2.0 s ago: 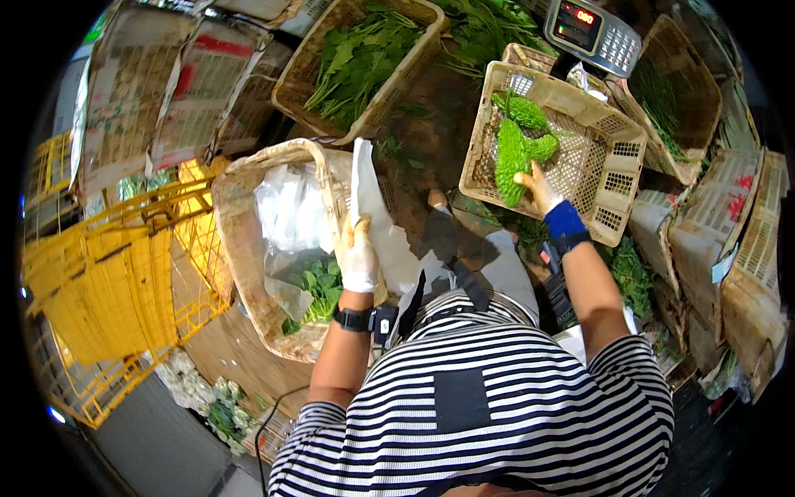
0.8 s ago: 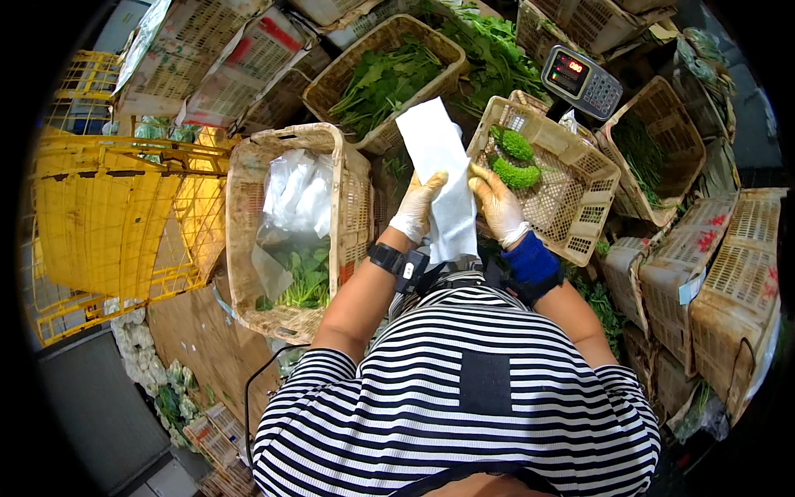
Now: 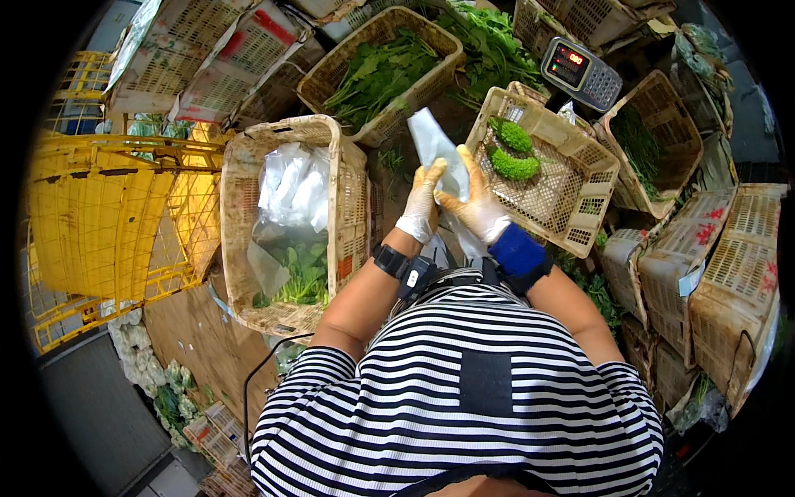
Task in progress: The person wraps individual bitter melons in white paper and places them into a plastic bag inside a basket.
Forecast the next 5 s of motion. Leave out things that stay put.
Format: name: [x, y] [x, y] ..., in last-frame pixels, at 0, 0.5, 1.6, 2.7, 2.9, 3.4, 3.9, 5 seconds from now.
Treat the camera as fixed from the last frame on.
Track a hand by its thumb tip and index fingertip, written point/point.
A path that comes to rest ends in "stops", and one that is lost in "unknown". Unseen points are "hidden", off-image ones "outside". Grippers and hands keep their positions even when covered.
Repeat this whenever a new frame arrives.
white wrapping paper sheet: [445, 174] [450, 186] [440, 176] [413, 178] [335, 203] [266, 262] [311, 200] hidden
translucent plastic bag of wrapped melons: [293, 189] [293, 189] [293, 189] [293, 189] [293, 189] [289, 190] [268, 183] [312, 195]
left hand: [439, 165]/[442, 159] [437, 169]/[452, 160] [415, 168]/[443, 158] [394, 194]/[398, 163] [311, 216]/[334, 189] [262, 251]/[261, 251] [334, 184]/[322, 172] [391, 209]/[393, 199]
right hand: [446, 189]/[469, 152] [452, 183]/[467, 161] [449, 162]/[445, 141] [422, 153]/[416, 141] [338, 172]/[331, 154] [305, 210]/[305, 196] [301, 159]/[302, 165] [532, 336]/[530, 334]

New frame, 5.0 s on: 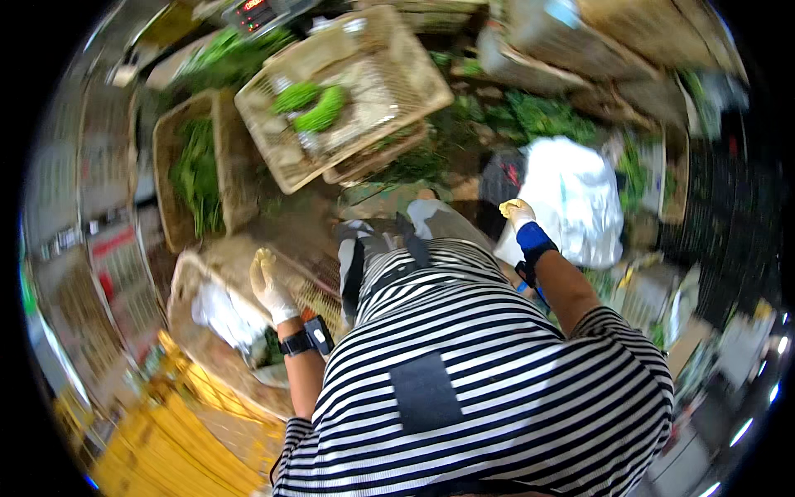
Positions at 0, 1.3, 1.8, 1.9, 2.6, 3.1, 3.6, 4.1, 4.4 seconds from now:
white wrapping paper sheet: hidden [528, 213] [525, 221] [527, 222] [529, 228] [536, 219] [443, 157] [309, 261] [275, 291]
left hand: [265, 263]/[262, 255] [324, 252]/[322, 246] [326, 240]/[325, 232] [327, 241]/[326, 233] [318, 258]/[318, 251] [350, 234]/[348, 224] [407, 191]/[402, 181] [285, 317]/[289, 311] [267, 339]/[271, 333]
right hand: [503, 205]/[500, 206] [514, 220]/[518, 220] [525, 225]/[526, 226] [514, 234]/[520, 232] [506, 248]/[508, 248] [542, 224]/[539, 221] [408, 142]/[405, 142] [330, 130]/[314, 106] [340, 130]/[324, 111]

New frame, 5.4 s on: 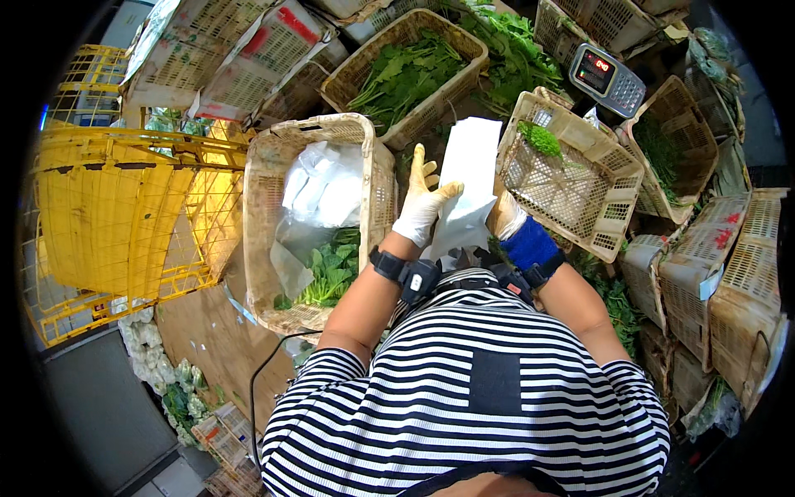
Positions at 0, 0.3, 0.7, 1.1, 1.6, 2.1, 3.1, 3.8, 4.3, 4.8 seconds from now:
white wrapping paper sheet: [467, 184] [462, 181] [465, 188] [453, 158] [475, 196] [480, 191] [471, 176] [456, 172] [423, 163] [334, 210]
left hand: [458, 182]/[439, 158] [453, 174]/[473, 178] [448, 161]/[472, 161] [441, 151]/[461, 148] [464, 171]/[464, 162] [463, 172]/[494, 182] [445, 155]/[474, 144] [446, 161]/[448, 142] [437, 160]/[406, 144] [310, 221]/[329, 207]
right hand: [487, 166]/[462, 167] [471, 170]/[465, 157] [474, 160]/[484, 152] [446, 176]/[476, 136] [486, 160]/[496, 155] [500, 159]/[480, 161] [483, 163]/[479, 153] [468, 159]/[474, 141] [427, 155]/[439, 137] [323, 196]/[325, 167]

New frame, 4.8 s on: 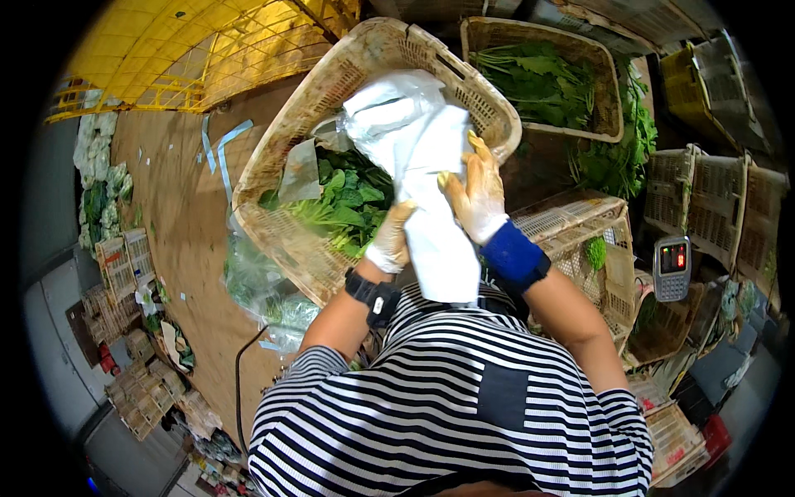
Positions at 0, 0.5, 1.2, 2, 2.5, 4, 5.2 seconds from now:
white wrapping paper sheet: [439, 205] [419, 140] [409, 148] hidden hidden hidden hidden
white wrapping paper sheet: hidden hidden hidden [465, 409] [459, 401] [533, 419] [522, 254]
translucent plastic bag of wrapped melons: [388, 118] [408, 125] [413, 109] [446, 138] stops
left hand: [412, 205]/[427, 187] [408, 162]/[397, 137] [452, 154]/[450, 136] [558, 240]/[568, 213] [543, 338]/[550, 322] [518, 391]/[517, 388] [481, 243]/[480, 220]
right hand: [440, 180]/[462, 149] [473, 115]/[467, 120] [462, 132]/[459, 124] [485, 374]/[486, 372] [455, 383]/[450, 384] [524, 420]/[531, 406] [590, 254]/[586, 257]

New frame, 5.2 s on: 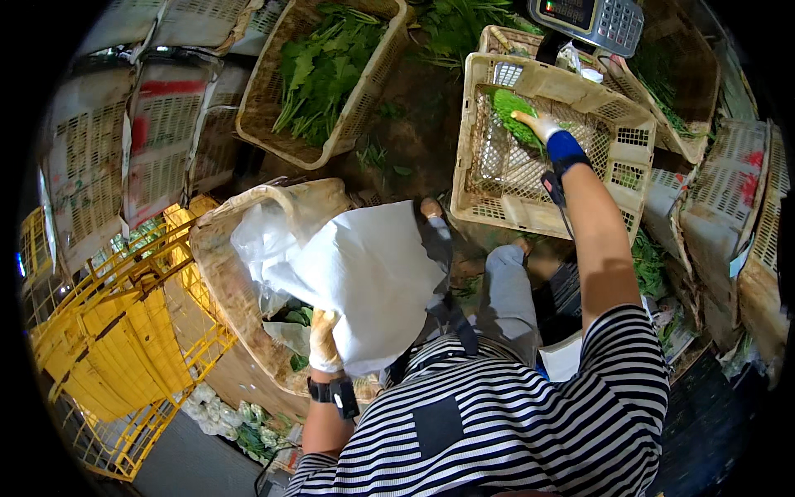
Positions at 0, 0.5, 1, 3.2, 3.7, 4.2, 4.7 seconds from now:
plump green bitter melon: [515, 117] [510, 213] [518, 236] hidden hidden hidden hidden
white wrapping paper sheet: [366, 283] [419, 302] [471, 352] [457, 282] [436, 305] [465, 400] [380, 429]
left hand: [335, 316]/[334, 288] [454, 275]/[451, 266] [453, 287]/[472, 261] [433, 258]/[429, 202] [443, 278]/[438, 222] [437, 414]/[463, 304] [369, 438]/[358, 354]
right hand: [512, 114]/[525, 113] [555, 205]/[501, 198] [555, 231]/[510, 218] [466, 265]/[487, 192] [468, 252]/[471, 201] [503, 356]/[469, 285] [363, 398]/[333, 335]

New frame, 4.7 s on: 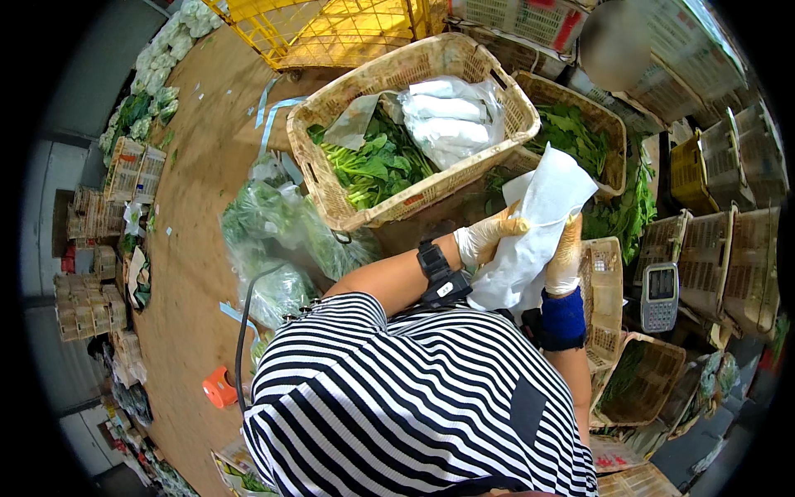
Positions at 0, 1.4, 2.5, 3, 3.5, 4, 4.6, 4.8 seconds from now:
white wrapping paper sheet: [534, 230] [438, 113] [449, 108] [457, 103] hidden hidden hidden hidden
translucent plastic bag of wrapped melons: [452, 119] [452, 119] [450, 123] [447, 98] [499, 17] [674, 222] [635, 358] [624, 349]
left hand: [527, 222]/[547, 206] [439, 116]/[441, 117] [391, 131]/[391, 138] [388, 87]/[393, 92] outside unknown
right hand: [575, 217]/[564, 191] [457, 107]/[468, 89] [488, 106]/[482, 111] [502, 85]/[497, 90] [615, 39]/[590, 28] unknown

